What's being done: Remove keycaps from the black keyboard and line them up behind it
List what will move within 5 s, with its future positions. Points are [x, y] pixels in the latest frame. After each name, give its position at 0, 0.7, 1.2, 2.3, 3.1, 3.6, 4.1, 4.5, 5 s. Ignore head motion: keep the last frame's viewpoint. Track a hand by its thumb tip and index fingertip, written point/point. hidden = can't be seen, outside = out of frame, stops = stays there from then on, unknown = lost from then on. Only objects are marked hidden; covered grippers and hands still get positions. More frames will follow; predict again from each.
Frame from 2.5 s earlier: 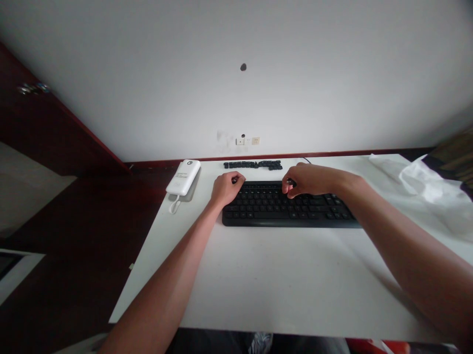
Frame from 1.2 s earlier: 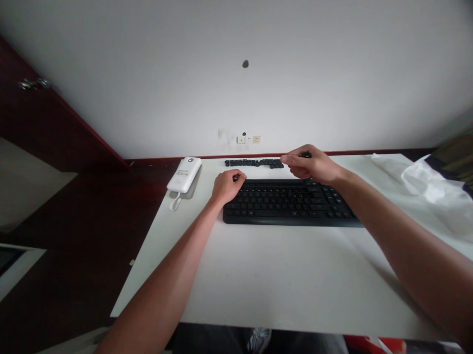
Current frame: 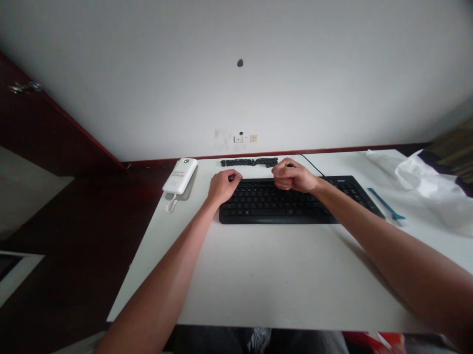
black keycap puller: [290, 166] [294, 179] [282, 164] [285, 169] [299, 174] [294, 179] [294, 180] [294, 161] [301, 186]
right hand: [272, 176]/[293, 178] [287, 150]/[306, 158] [279, 163]/[270, 161] [279, 173]/[274, 174] [298, 191]/[291, 189] [297, 193]/[292, 191] [300, 193]/[292, 191] [278, 174]/[285, 175] [293, 168]/[310, 170]

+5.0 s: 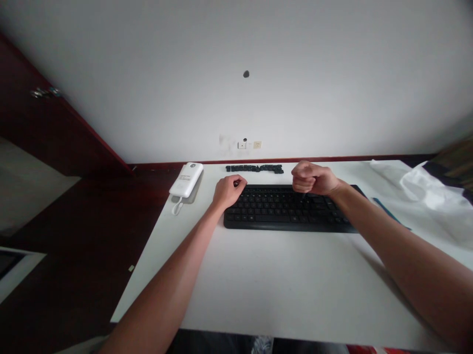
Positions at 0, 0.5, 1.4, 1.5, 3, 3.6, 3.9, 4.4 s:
black keycap puller: [305, 194] [302, 198] hidden hidden [313, 178] [298, 178] [291, 177] [287, 177]
right hand: [298, 175]/[315, 178] [296, 179]/[312, 182] [282, 186]/[300, 186] [286, 183]/[302, 185] [293, 174]/[308, 186] [300, 179]/[288, 171] [295, 180]/[281, 170] [290, 180]/[277, 172]

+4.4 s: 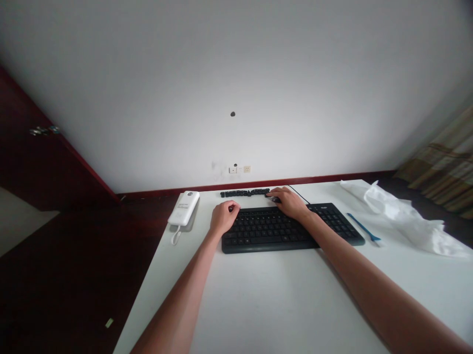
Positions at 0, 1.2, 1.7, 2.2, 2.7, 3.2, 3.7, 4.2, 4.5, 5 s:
black keycap puller: [276, 200] [297, 198] [298, 204] [294, 206] [295, 206] [322, 188] [304, 197] [301, 198] stops
right hand: [278, 202]/[266, 196] [289, 207]/[283, 204] [293, 221]/[286, 214] [293, 221]/[285, 216] [291, 222]/[282, 214] [304, 182]/[319, 196] [285, 195]/[301, 205] [282, 197]/[297, 209] stops

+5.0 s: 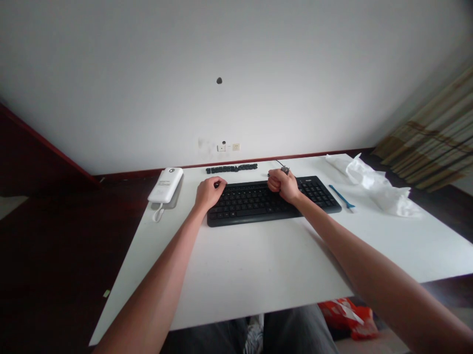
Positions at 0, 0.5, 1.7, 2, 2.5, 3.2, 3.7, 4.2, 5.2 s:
black keycap puller: [285, 171] [289, 169] [290, 169] [290, 179] [289, 182] [293, 175] [299, 163] [291, 169] [288, 171]
right hand: [268, 171]/[282, 181] [271, 167]/[286, 177] [279, 175]/[276, 172] [283, 187]/[277, 185] [285, 193]/[278, 190] [280, 186]/[283, 184] [280, 159]/[296, 171] [273, 168]/[288, 179] [271, 171]/[285, 182]

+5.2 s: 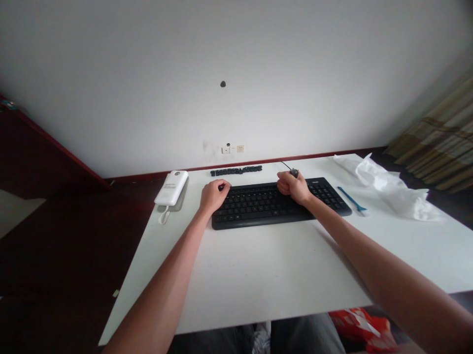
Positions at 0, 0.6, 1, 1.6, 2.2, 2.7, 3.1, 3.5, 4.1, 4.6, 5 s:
black keycap puller: [294, 173] [286, 180] [280, 185] [275, 189] stops
black keycap: hidden hidden hidden hidden [214, 176] [212, 176] [220, 187] [220, 187] [217, 186] [215, 185] [213, 185]
left hand: [229, 185]/[231, 188] [225, 181]/[228, 187] [218, 178]/[221, 186] [208, 184]/[208, 171] [211, 184]/[214, 180] [211, 183]/[214, 175] [209, 187]/[211, 188] [218, 188]/[218, 182] [218, 181]/[220, 183] [216, 187]/[220, 185] [215, 184]/[214, 183]
right hand: [276, 173]/[291, 185] [270, 178]/[285, 187] [266, 184]/[277, 194] [264, 185]/[274, 194] stops

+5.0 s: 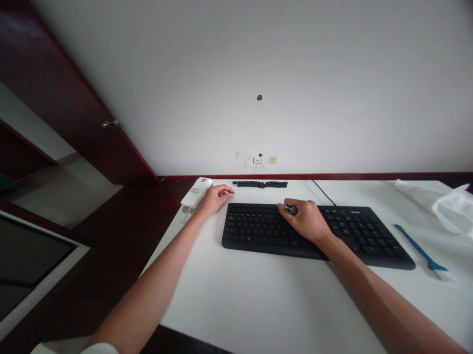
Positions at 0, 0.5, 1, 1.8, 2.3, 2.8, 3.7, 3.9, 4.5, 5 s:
black keycap puller: [291, 209] [292, 209] [291, 209] [292, 209] [292, 209] [292, 209] [258, 188] [240, 186] [231, 190] [229, 193]
left hand: [234, 195]/[233, 193] [232, 208]/[231, 207] [232, 212]/[232, 212] [230, 213]/[232, 214] [231, 213]/[233, 215] [230, 214]/[233, 214] [223, 204]/[225, 207] [222, 204]/[224, 206] [221, 204]/[227, 202] [221, 205]/[227, 208]
right hand: [280, 205]/[293, 216] [280, 206]/[289, 214] [281, 205]/[290, 215] [281, 205]/[290, 215] [281, 205]/[290, 215] [280, 205]/[288, 214] [243, 187]/[245, 191] [229, 176]/[240, 187] [215, 190]/[230, 199] [214, 193]/[225, 205]

